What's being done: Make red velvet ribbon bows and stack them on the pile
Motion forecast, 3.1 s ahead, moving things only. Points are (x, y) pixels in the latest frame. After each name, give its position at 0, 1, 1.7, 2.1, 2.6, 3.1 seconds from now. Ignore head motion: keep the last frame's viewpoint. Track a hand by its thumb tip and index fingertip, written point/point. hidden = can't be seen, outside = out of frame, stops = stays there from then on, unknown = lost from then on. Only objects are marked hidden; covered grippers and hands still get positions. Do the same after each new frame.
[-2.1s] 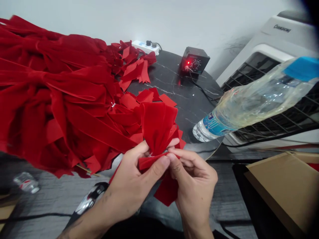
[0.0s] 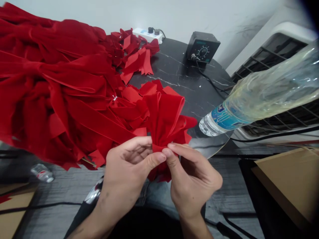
red velvet ribbon bow: (161, 141) (155, 161) (153, 155) (155, 147) (160, 158) (162, 159)
left hand: (169, 158)/(156, 142) (157, 166)/(158, 142) (129, 155)/(156, 133) (175, 172)/(165, 155) (150, 207)/(169, 206) (169, 156)/(169, 161)
right hand: (165, 149)/(172, 146) (152, 163)/(158, 153) (168, 159)/(159, 160) (164, 150)/(162, 148) (164, 158)/(163, 147) (171, 161)/(181, 149)

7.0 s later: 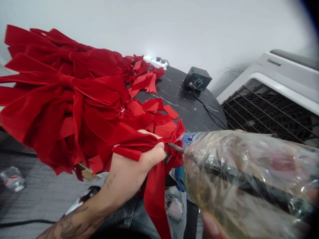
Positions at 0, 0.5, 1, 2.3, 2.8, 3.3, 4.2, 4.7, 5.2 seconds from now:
red velvet ribbon bow: (156, 146) (153, 147) (147, 162) (167, 162) (218, 68) (55, 75) stops
red velvet ribbon bow: hidden hidden hidden hidden hidden hidden (152, 76) (157, 80) (159, 18)
left hand: (165, 139)/(159, 149) (153, 144)/(149, 156) (149, 158)/(145, 148) (159, 193)/(167, 176) (127, 224)/(168, 177) outside/(131, 220) (167, 53)/(161, 52) (180, 58)/(176, 57) (177, 14)/(172, 6)

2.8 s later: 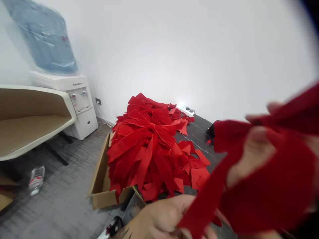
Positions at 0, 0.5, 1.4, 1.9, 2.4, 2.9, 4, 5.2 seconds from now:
red velvet ribbon bow: (264, 143) (153, 120) stops
red velvet ribbon bow: hidden hidden (194, 124) (198, 127) (206, 95) (241, 155) (212, 193) (193, 186)
short red ribbon strip: hidden hidden (225, 195) (227, 194) (230, 196) (316, 236) (267, 213) (208, 205)
left hand: outside/(225, 226) outside (209, 113)/(203, 110) (219, 118)/(214, 115) (219, 95)/(214, 90) (245, 153)/(239, 144) (228, 205)/(219, 207) (217, 222)/(206, 197)

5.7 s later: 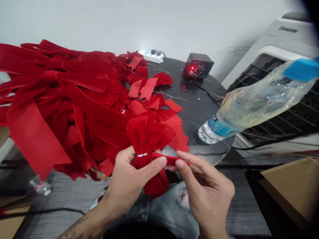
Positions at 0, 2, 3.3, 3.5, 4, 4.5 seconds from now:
red velvet ribbon bow: (147, 151) (164, 156) (165, 159) (167, 159) (173, 153) (170, 158)
short red ribbon strip: (168, 160) (164, 156) (165, 151) (165, 153) (168, 156) (169, 166)
right hand: (176, 163)/(180, 153) (174, 156)/(174, 153) (174, 152)/(173, 153) (174, 153)/(174, 155) (175, 156)/(175, 157) (170, 160)/(173, 158)

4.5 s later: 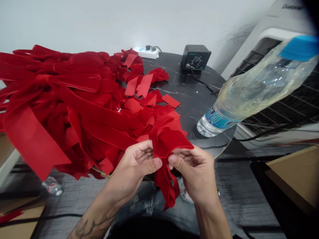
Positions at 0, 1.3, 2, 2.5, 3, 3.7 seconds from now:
red velvet ribbon bow: (165, 154) (158, 146) (175, 143) (177, 142) (170, 166) (173, 170)
left hand: (169, 159)/(171, 144) (151, 149)/(156, 142) (168, 154)/(168, 175) (174, 169)/(172, 195) (169, 163)/(170, 156) (178, 165)/(172, 169)
right hand: (166, 156)/(169, 153) (173, 143)/(172, 153) (184, 137)/(178, 136) (185, 135)/(180, 134) (174, 159)/(166, 161) (177, 166)/(176, 164)

